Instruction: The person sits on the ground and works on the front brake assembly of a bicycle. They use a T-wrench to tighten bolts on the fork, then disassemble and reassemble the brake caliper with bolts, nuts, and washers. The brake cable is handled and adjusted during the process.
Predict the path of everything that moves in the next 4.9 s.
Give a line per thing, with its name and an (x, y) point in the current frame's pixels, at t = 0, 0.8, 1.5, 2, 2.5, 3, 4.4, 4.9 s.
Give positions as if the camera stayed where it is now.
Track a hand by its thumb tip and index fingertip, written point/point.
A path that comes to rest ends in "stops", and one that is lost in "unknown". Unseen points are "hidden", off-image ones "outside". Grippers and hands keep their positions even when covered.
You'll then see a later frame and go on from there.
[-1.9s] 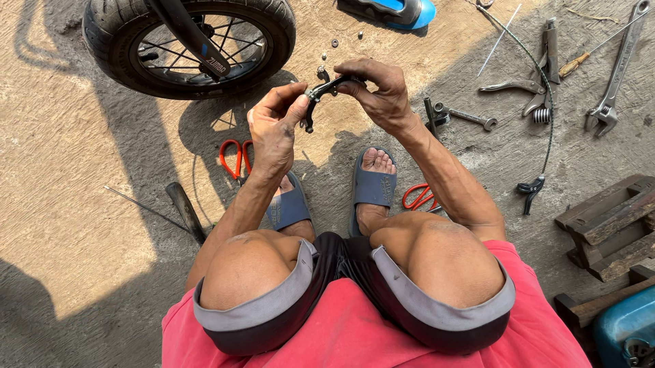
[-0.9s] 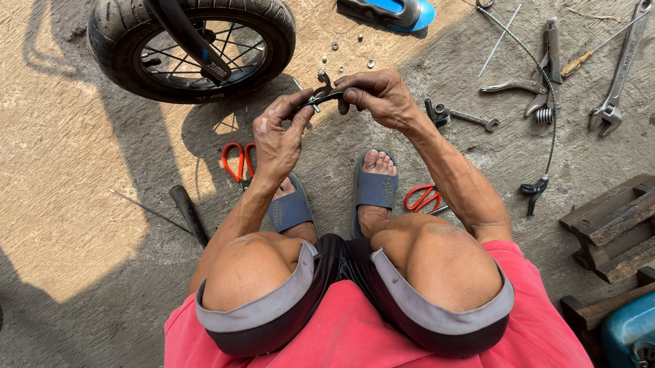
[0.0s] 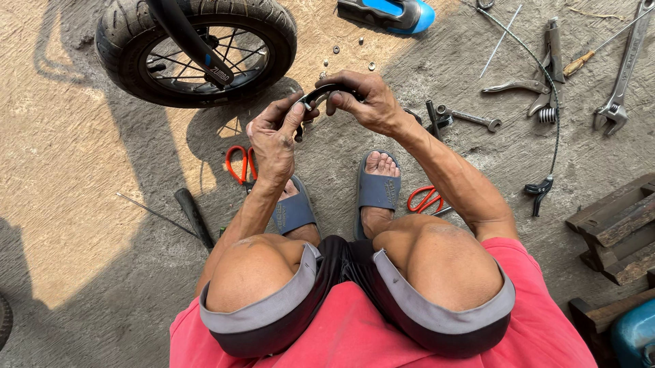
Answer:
black curved brake caliper arm: (322, 91) (322, 96) (346, 104) (336, 116) (336, 122) (336, 122) (351, 116) (317, 97)
silver pivot bolt with wire spring: (306, 105) (313, 108) (312, 106) (318, 114) (317, 114) (318, 115) (296, 104) (310, 100)
left hand: (300, 107)/(301, 94) (298, 103)/(306, 98) (306, 101)/(310, 98) (308, 103)/(318, 105) (308, 105)/(317, 105) (310, 107)/(318, 109) (289, 101)/(293, 96) (306, 93)/(308, 87)
right hand: (329, 93)/(319, 88) (332, 97)/(329, 88) (347, 112)/(348, 89) (328, 101)/(324, 97) (331, 106)/(328, 104) (337, 101)/(337, 96) (356, 132)/(357, 125) (329, 134)/(330, 126)

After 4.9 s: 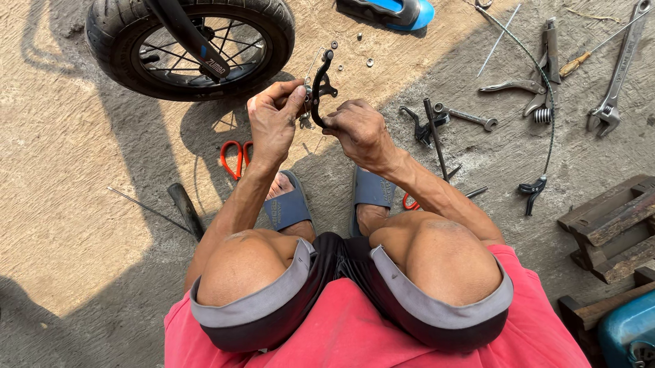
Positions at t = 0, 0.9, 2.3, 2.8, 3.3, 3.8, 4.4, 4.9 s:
black curved brake caliper arm: (315, 92) (310, 84) (300, 73) (302, 73) (310, 74) (327, 107) (326, 121) (319, 128)
silver pivot bolt with wire spring: (307, 95) (307, 88) (297, 75) (298, 74) (305, 80) (328, 106) (330, 116) (328, 119)
left hand: (303, 88)/(306, 82) (299, 87)/(303, 81) (290, 81)/(291, 71) (294, 82)/(295, 72) (308, 90)/(304, 75) (325, 116)/(328, 104) (323, 127)/(326, 110) (315, 120)/(323, 109)
right hand: (327, 129)/(328, 121) (317, 122)/(319, 109) (327, 109)/(335, 97) (330, 105)/(329, 97) (324, 114)/(327, 104) (331, 91)/(326, 51) (339, 95)/(340, 96) (343, 106)/(353, 105)

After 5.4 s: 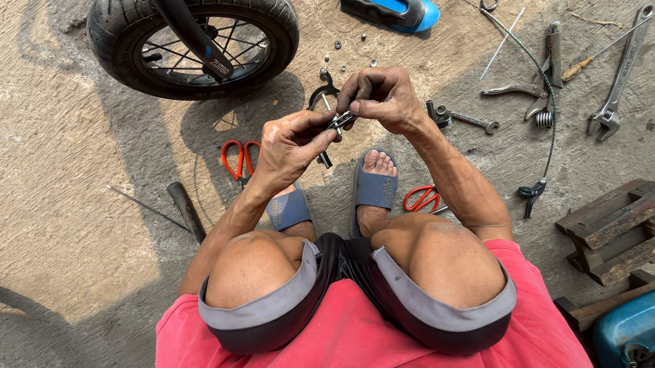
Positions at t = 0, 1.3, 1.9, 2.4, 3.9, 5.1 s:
silver pivot bolt with wire spring: (336, 122) (335, 123) (339, 123) (345, 116) (343, 110) (335, 123)
left hand: (333, 134)/(336, 116) (327, 139)/(328, 130) (328, 142)/(329, 132) (322, 142)/(315, 122) (317, 131)/(307, 113) (330, 144)/(334, 126)
right hand: (351, 105)/(369, 105) (346, 127)/(332, 95) (348, 127)/(336, 89) (356, 118)/(343, 82) (352, 114)/(344, 71) (346, 139)/(329, 96)

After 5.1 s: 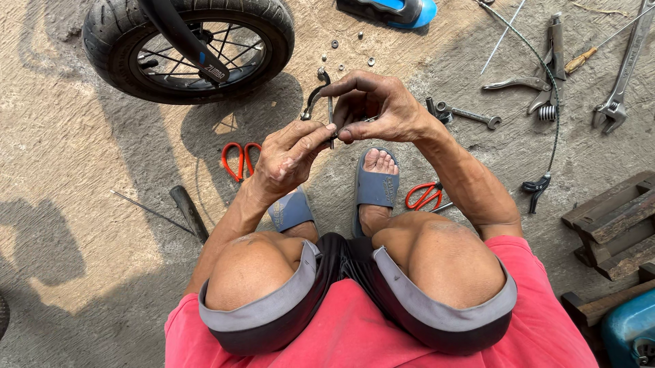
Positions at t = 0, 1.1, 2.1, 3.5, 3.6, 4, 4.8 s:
black curved brake caliper arm: (335, 133) (328, 126) (274, 118) (294, 85) (293, 84) (302, 76) (296, 103)
black Y-shaped brake caliper arm: (319, 90) (319, 90) (323, 90) (314, 85) (315, 82) (318, 72) (315, 93)
silver pivot bolt with wire spring: (332, 123) (318, 124) (260, 122) (290, 83) (291, 81) (296, 73) (295, 100)
left hand: (328, 144)/(331, 126) (319, 131)/(316, 119) (257, 126)/(262, 115) (284, 88)/(285, 72) (286, 88)/(287, 73) (290, 81)/(291, 65) (289, 101)/(292, 88)
right hand: (343, 139)/(325, 95) (332, 138)/(315, 104) (308, 112)/(324, 113) (331, 87)/(330, 79) (335, 83)/(334, 76) (335, 70)/(335, 70) (328, 98)/(328, 87)

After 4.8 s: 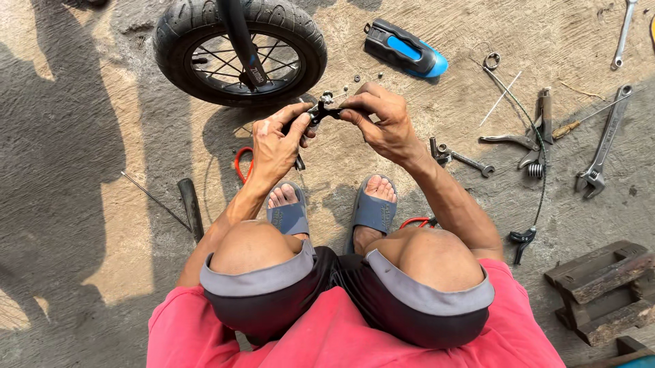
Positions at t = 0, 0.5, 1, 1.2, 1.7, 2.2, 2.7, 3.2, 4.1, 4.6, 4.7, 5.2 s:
black curved brake caliper arm: (312, 119) (328, 120) (327, 123) (327, 124) (329, 125) (328, 125) (315, 109) (315, 96) (206, 187) outside outside (141, 314)
black Y-shaped brake caliper arm: (331, 111) (329, 110) (327, 111) (327, 112) (330, 109) (332, 110) (321, 98) (317, 77) (202, 175) outside outside (130, 308)
silver pivot bolt with wire spring: (311, 116) (317, 124) (315, 126) (315, 127) (318, 128) (315, 127) (300, 107) (300, 95) (104, 288) outside outside (143, 327)
left hand: (306, 115)/(311, 106) (313, 119)/(319, 109) (308, 121)/(315, 115) (310, 124)/(316, 118) (314, 124)/(317, 118) (312, 124)/(315, 119) (298, 112)/(302, 103) (293, 94)/(295, 85) (194, 199)/(196, 188) outside outside (138, 332)/(139, 328)
right hand: (341, 117)/(343, 107) (341, 113)/(344, 103) (337, 114)/(344, 103) (338, 114)/(345, 103) (356, 110)/(352, 103) (354, 109)/(351, 105) (347, 114)/(345, 91) (334, 84)/(326, 81) (154, 179)/(102, 150) outside outside outside

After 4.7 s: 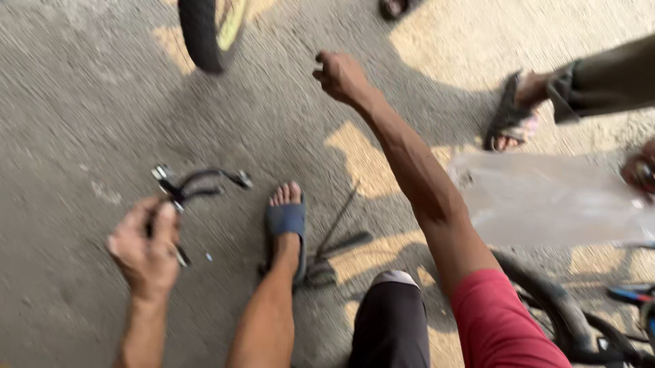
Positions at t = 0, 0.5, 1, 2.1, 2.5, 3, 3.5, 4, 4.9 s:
black curved brake caliper arm: (192, 193) (206, 221) (330, 155) (575, 282) (534, 340) outside outside outside outside
black Y-shaped brake caliper arm: (192, 177) (210, 208) (344, 151) (605, 271) (551, 334) outside outside outside outside
silver pivot bolt with wire spring: (176, 204) (193, 229) (317, 147) (561, 275) (521, 331) outside outside outside outside
left hand: (168, 204)/(168, 199) (187, 229)/(186, 222) (313, 151)/(316, 107) (569, 269)/(570, 263) (527, 325)/(530, 320) outside outside outside outside/(468, 367)
right hand: (309, 68)/(313, 53) outside (366, 63)/(363, 49) unknown

